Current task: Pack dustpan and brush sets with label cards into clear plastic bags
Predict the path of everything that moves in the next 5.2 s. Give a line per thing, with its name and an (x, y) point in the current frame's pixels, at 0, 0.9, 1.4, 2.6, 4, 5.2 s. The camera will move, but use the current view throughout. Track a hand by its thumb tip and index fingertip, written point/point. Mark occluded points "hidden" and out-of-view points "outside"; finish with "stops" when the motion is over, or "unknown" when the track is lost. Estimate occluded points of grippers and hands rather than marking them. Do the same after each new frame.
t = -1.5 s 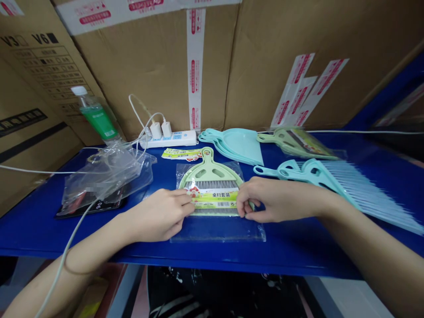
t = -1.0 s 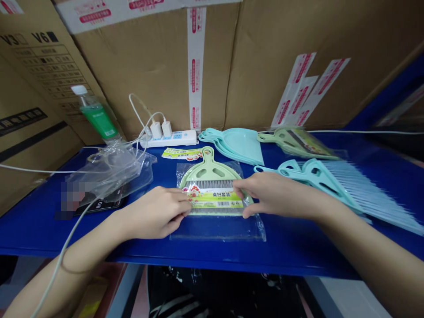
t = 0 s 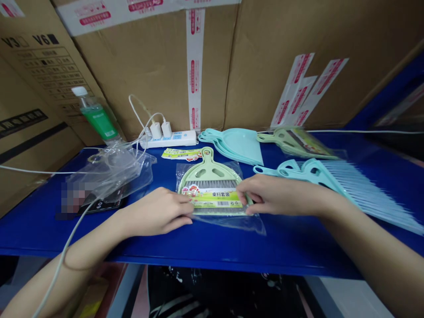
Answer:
left hand: (193, 219)/(184, 224) (192, 201)/(191, 204) (189, 199)/(187, 204) (183, 199)/(212, 199) (171, 195)/(177, 200) (190, 199)/(211, 196)
right hand: (247, 210)/(249, 210) (245, 204)/(254, 210) (243, 196)/(254, 202) (246, 202)/(210, 199) (243, 195)/(245, 203) (217, 191)/(236, 196)

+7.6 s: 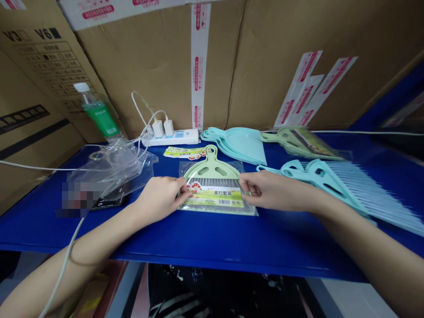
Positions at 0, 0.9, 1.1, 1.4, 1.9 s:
left hand: (188, 191)/(180, 196) (181, 189)/(180, 189) (180, 188)/(179, 189) (184, 185)/(179, 187) (186, 186)/(183, 186)
right hand: (246, 196)/(250, 195) (249, 195)/(252, 195) (246, 195)/(252, 194) (236, 189)/(247, 191) (235, 177)/(229, 166)

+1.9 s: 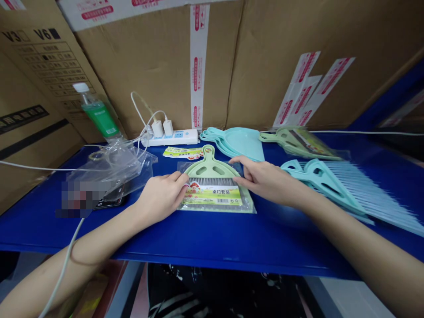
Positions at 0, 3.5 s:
left hand: (185, 186)/(182, 186) (194, 199)/(201, 196)

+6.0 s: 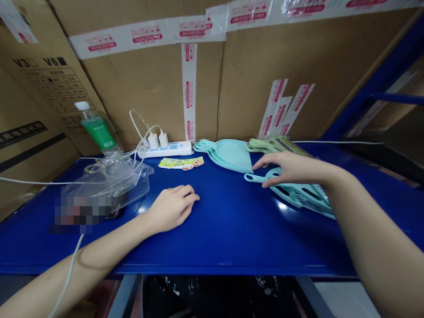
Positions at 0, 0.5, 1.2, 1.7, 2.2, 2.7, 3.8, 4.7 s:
light blue dustpan: (231, 154) (231, 154) (234, 154) (218, 180) (223, 224) (227, 235) (223, 229) (222, 228)
light blue hand brush: (289, 189) (291, 189) (292, 188) (293, 186) (241, 204) (236, 215) (220, 221) (219, 221)
left hand: (191, 201)/(197, 201) (217, 185)/(225, 176) (229, 163)/(228, 167) (207, 198)/(207, 205) (220, 250)/(216, 255) (192, 194)/(191, 196) (187, 200)/(189, 207) (189, 204)/(195, 205)
right hand: (260, 185)/(251, 173) (267, 186)/(263, 183) (262, 179)/(254, 177) (248, 178)/(240, 171) (199, 194)/(189, 181) (199, 210)/(186, 194) (204, 219)/(192, 209) (208, 212)/(194, 210)

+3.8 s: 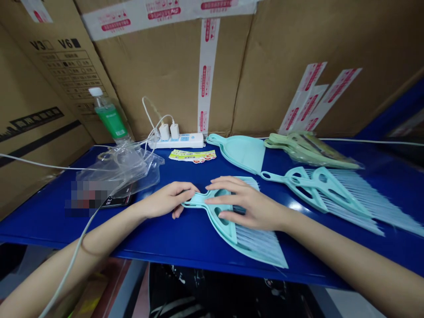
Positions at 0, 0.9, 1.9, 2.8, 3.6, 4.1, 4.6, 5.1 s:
light blue dustpan: (238, 228) (238, 227) (222, 216) stops
light blue hand brush: (236, 219) (236, 220) (218, 209) stops
yellow-green label card: (193, 156) (193, 156) (193, 156) (193, 156) (194, 156) (211, 159) (230, 189) (234, 213)
left hand: (199, 194)/(200, 201) (201, 198)/(206, 200) (177, 190)/(184, 193) (178, 192)/(186, 195) (176, 194)/(184, 198) stops
right hand: (217, 215)/(204, 204) (221, 208)/(205, 205) (226, 196)/(214, 181) (224, 178)/(222, 183) (212, 157)/(212, 163) (229, 163)/(217, 164) (240, 215)/(210, 203) (233, 214)/(224, 189)

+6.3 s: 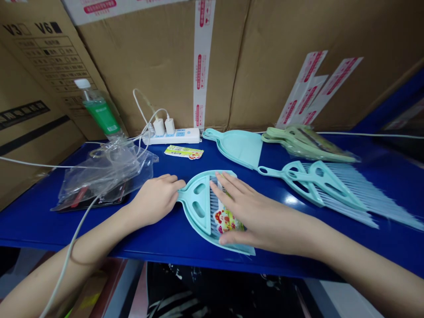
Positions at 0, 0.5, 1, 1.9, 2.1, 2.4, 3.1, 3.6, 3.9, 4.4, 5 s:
light blue dustpan: (217, 213) (216, 213) (216, 213) (217, 213) (217, 213) (217, 213) (219, 213) (222, 211) (222, 212) (223, 212) (226, 212)
light blue hand brush: (211, 207) (211, 207) (211, 207) (211, 207) (211, 207) (211, 207) (214, 207) (217, 205) (218, 205) (218, 206) (221, 205)
yellow-green label card: (229, 215) (231, 214) (230, 213) (231, 209) (231, 209) (236, 209) stops
left hand: (171, 191)/(179, 194) (172, 191)/(179, 195) (172, 191)/(180, 194) (171, 192)/(179, 194) (172, 191)/(180, 194) (171, 191)/(180, 193) (179, 191)/(192, 189) (175, 201)/(196, 185) (175, 200)/(197, 186) (176, 200)/(198, 186) (181, 198)/(198, 186)
right hand: (215, 244)/(206, 184) (231, 243)/(209, 192) (234, 244)/(210, 196) (229, 217)/(210, 183) (231, 228)/(215, 180) (228, 203)/(220, 167) (233, 168)/(228, 177) (237, 167)/(233, 177) (240, 163)/(234, 168) (240, 162)/(234, 160) (235, 166)/(230, 175)

